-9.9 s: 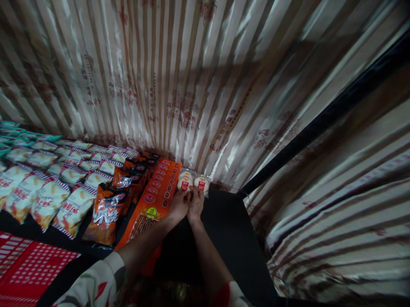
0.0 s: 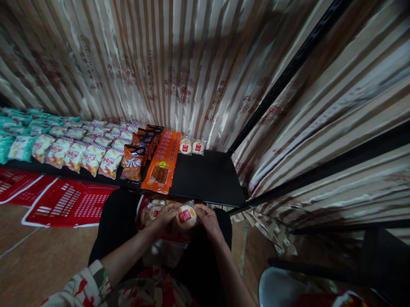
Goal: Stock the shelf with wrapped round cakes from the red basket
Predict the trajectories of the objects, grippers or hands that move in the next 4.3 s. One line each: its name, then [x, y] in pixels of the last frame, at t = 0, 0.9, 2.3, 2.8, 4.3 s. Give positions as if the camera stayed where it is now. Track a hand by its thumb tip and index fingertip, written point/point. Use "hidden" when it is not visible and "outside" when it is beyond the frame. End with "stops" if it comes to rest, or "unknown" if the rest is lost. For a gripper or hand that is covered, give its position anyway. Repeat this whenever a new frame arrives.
wrapped round cake with red label: [186, 217] [184, 203] [196, 181] [197, 175] [201, 160]
left hand: [183, 210]/[182, 209] [182, 201]/[180, 201] [189, 185]/[188, 181] [188, 177]/[190, 175] [196, 168]/[199, 164]
right hand: [194, 207]/[192, 209] [195, 199]/[191, 201] [201, 184]/[200, 183] [204, 178]/[202, 177] [207, 163]/[207, 162]

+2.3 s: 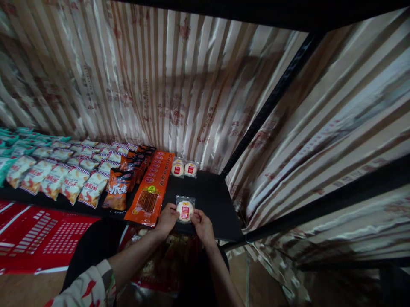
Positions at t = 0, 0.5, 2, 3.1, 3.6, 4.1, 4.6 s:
wrapped round cake with red label: [185, 210] [188, 202] [192, 184] [192, 175] stops
left hand: [178, 214]/[177, 209] [177, 204]/[180, 201] [186, 193]/[190, 188] [188, 187]/[193, 183] stops
right hand: [191, 214]/[190, 212] [194, 206]/[193, 203] [199, 187]/[198, 186] [198, 179]/[198, 177] stops

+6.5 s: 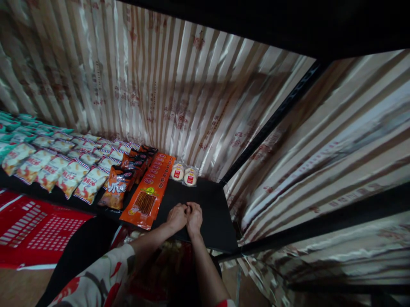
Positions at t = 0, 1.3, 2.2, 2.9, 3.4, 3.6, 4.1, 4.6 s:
wrapped round cake with red label: hidden hidden hidden [141, 258] [142, 254] [143, 257] [148, 256] [153, 255]
left hand: [187, 211]/[188, 211] [163, 251]/[169, 250] [135, 259]/[134, 249] [141, 260]/[146, 252] [140, 254]/[143, 246] [140, 254]/[143, 246] [144, 255]/[145, 251] [145, 257]/[144, 257]
right hand: [190, 208]/[186, 205] [168, 246]/[162, 240] [141, 272]/[137, 263] [147, 263]/[144, 259] [151, 260]/[148, 259] [152, 261]/[148, 260] [156, 263]/[153, 260] unknown

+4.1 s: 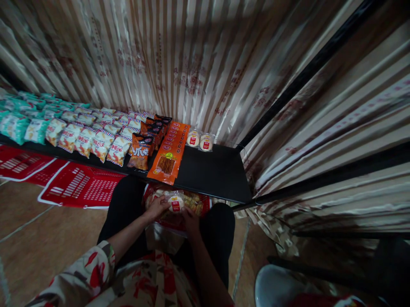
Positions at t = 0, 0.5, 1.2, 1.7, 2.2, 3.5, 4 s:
wrapped round cake with red label: [176, 204] [179, 203] [186, 195] [189, 189] [192, 179] [194, 161] [194, 157]
left hand: [172, 203]/[172, 201] [173, 204]/[173, 204] [180, 193]/[182, 189] [182, 186]/[184, 183] [183, 178]/[185, 177] [190, 167]/[190, 160] [192, 163]/[191, 156]

